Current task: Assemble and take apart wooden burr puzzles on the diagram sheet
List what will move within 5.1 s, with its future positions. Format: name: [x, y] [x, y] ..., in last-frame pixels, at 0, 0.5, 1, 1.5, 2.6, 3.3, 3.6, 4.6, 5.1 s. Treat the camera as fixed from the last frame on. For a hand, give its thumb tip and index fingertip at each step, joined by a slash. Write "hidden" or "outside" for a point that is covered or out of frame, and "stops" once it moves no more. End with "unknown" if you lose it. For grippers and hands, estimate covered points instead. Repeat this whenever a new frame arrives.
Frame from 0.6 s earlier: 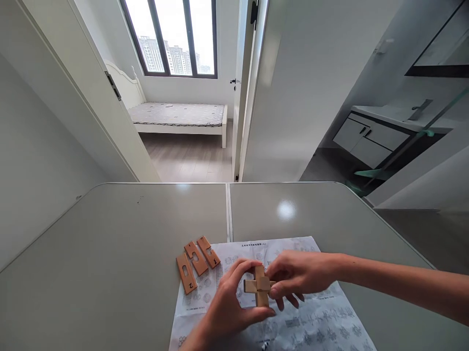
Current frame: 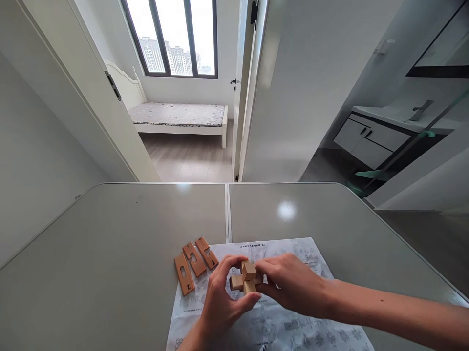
light wooden burr key stick: [248, 276] [253, 274] [255, 271] [257, 272] [254, 270] [261, 268] [261, 268] [255, 279] [230, 251]
light wooden notched burr stick: [237, 282] [242, 278] [242, 273] [242, 278] [244, 270] [249, 280] [248, 275] [248, 281] [223, 248]
light wooden notched burr stick: [249, 287] [255, 286] [255, 286] [258, 288] [262, 281] [255, 298] [253, 298] [250, 299] [222, 257]
left hand: [259, 291]/[248, 263] [264, 298]/[254, 256] [249, 272]/[251, 252] [250, 276]/[248, 278] [244, 270]/[248, 275] [251, 272]/[245, 281] [246, 266]/[235, 282] [234, 262]/[238, 269] [258, 300]/[262, 308]
right hand: [255, 286]/[259, 288] [267, 287]/[268, 288] [255, 314]/[247, 275] [260, 307]/[268, 293] [255, 262]/[259, 270] [261, 299]/[262, 315] unknown

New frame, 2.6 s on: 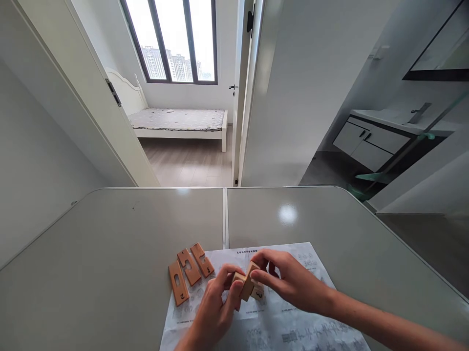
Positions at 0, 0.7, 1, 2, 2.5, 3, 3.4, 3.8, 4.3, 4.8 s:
light wooden burr key stick: [250, 280] [257, 278] [257, 278] [253, 288] [227, 258] [220, 265] stops
light wooden notched burr stick: [240, 280] [245, 290] [244, 285] [244, 291] [219, 255] [212, 265] stops
light wooden notched burr stick: [257, 292] [249, 312] [248, 311] [246, 310] [219, 265] [204, 272] stops
left hand: [240, 279]/[244, 285] [246, 282]/[241, 291] [242, 275]/[231, 292] [230, 271]/[234, 278] [254, 312]/[258, 321] [256, 313]/[257, 320] [256, 320]/[257, 326] [249, 326]/[243, 339] stops
right hand: [250, 272]/[255, 280] [256, 311]/[257, 329] unknown

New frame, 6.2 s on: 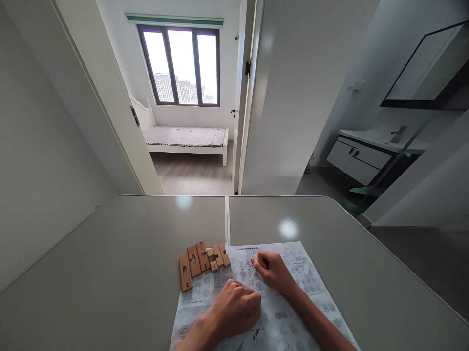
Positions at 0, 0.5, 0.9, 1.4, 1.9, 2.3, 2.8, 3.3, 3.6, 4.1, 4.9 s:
flat reddish wooden piece with closed slot, marked 2: [185, 273] [185, 273] [185, 273] [185, 273] [185, 273] [189, 267] [191, 269] [188, 284] [197, 318] [215, 349] [205, 333]
flat reddish wooden piece with C-shaped notch: [194, 260] [194, 260] [194, 260] [194, 260] [194, 260] [197, 263] [199, 265] [198, 280] [209, 316] [232, 344] [228, 340]
flat reddish wooden notched piece, marked 1: [203, 256] [203, 256] [203, 256] [203, 256] [203, 256] [205, 258] [206, 259] [205, 272] [215, 307] [240, 331] [242, 315]
left hand: [251, 304]/[248, 313] [251, 303]/[248, 314] [251, 304]/[248, 314] [251, 294]/[245, 312] [210, 286]/[200, 248] [207, 273]/[199, 242] [207, 271]/[203, 247] [205, 285]/[200, 256] [213, 324]/[209, 282] outside/[232, 304] outside/[204, 322]
right hand: [253, 259]/[268, 269] [254, 260]/[268, 268] [254, 260]/[268, 268] [256, 259]/[273, 267] [258, 256]/[274, 263] [257, 257]/[274, 264] [257, 257]/[274, 264] [256, 258]/[273, 265] [255, 260]/[271, 267] [256, 265]/[270, 273] outside/[233, 293]

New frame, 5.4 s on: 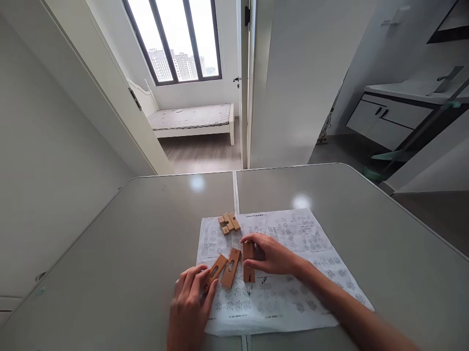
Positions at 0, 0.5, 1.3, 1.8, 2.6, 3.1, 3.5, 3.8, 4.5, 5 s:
flat reddish wooden piece with closed slot, marked 2: [215, 273] [209, 259] [209, 258] [212, 257] [216, 256] [221, 257] [222, 257] [222, 258] [223, 259] [231, 263]
flat reddish wooden notched piece, marked 1: [248, 261] [237, 254] [228, 255] [228, 256] [230, 257] [234, 265] [236, 266] [235, 266] [235, 267] [226, 258]
left hand: [213, 281]/[210, 273] [208, 267]/[208, 267] [210, 267]/[210, 254] [213, 270]/[211, 252] [216, 270]/[215, 250] [215, 271]/[218, 255] [217, 272]/[220, 255] [217, 272]/[220, 256] [220, 274]/[224, 256] [229, 277]/[232, 263]
right hand: [246, 267]/[241, 246] [245, 247]/[250, 247] [239, 262]/[240, 256] [239, 263]/[241, 258] [239, 263]/[242, 258] [245, 280]/[238, 259] [246, 281]/[237, 260] [246, 281]/[237, 260] [244, 280]/[235, 262] [242, 273]/[239, 264]

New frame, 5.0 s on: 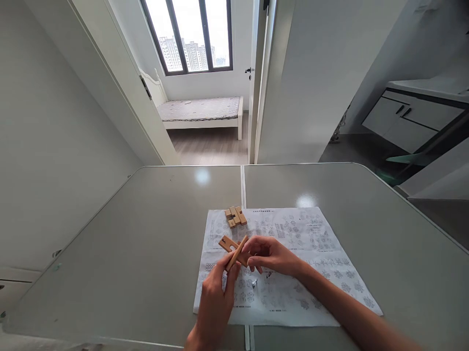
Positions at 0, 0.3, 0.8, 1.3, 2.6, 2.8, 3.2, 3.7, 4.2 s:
flat reddish wooden piece with closed slot, marked 2: [237, 253] [236, 254] [224, 251] [227, 253] [251, 262] [246, 259] [232, 264] [242, 281] [240, 282]
flat reddish wooden piece with C-shaped notch: [235, 267] [235, 267] [235, 267] [244, 255] [246, 244] [247, 245] [258, 246] [254, 258] [253, 261]
flat reddish wooden notched piece, marked 1: [232, 249] [232, 250] [223, 250] [225, 253] [247, 269] [239, 266] [242, 259] [255, 281] [255, 283]
left hand: [235, 267]/[237, 254] [234, 266]/[237, 255] [218, 260]/[218, 254] [218, 263]/[219, 257] [237, 271]/[234, 270] [236, 267]/[239, 274] [222, 260]/[229, 273] [236, 268]/[241, 282] [235, 267]/[240, 280]
right hand: [248, 264]/[245, 255] [247, 268]/[244, 257] [244, 256]/[241, 245] [241, 263]/[239, 253] [254, 244]/[248, 247] [255, 244]/[250, 248] [262, 231]/[259, 243] [257, 246]/[250, 247] [257, 251]/[249, 252]

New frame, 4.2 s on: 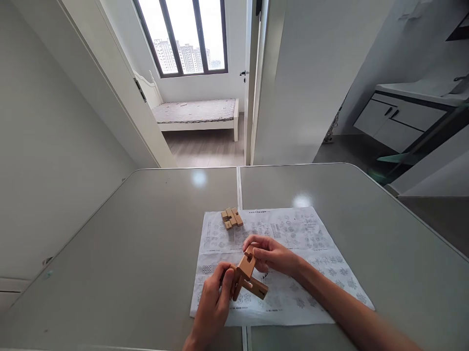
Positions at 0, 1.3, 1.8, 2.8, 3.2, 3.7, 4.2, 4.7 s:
flat reddish wooden piece with closed slot, marked 2: [237, 284] [234, 290] [232, 292] [237, 275] [236, 273] [236, 269] [240, 270] [244, 277]
flat reddish wooden piece with C-shaped notch: [248, 262] [244, 277] [240, 279] [243, 268] [243, 266] [241, 267] [237, 273] [233, 271]
flat reddish wooden notched piece, marked 1: [251, 285] [256, 290] [254, 290] [247, 283] [247, 281] [231, 281] [227, 275] hidden
left hand: [232, 270]/[237, 283] [232, 271]/[237, 283] [230, 270]/[236, 283] [242, 284]/[241, 259] [245, 285]/[242, 260] [241, 278]/[238, 254] [246, 283]/[231, 254] [251, 288]/[227, 252]
right hand: [252, 252]/[245, 253] [248, 260]/[239, 261] [249, 264]/[239, 263] [245, 260]/[241, 259] [244, 257]/[241, 255] [238, 254]/[233, 254] [239, 250]/[237, 254] [241, 250]/[241, 255]

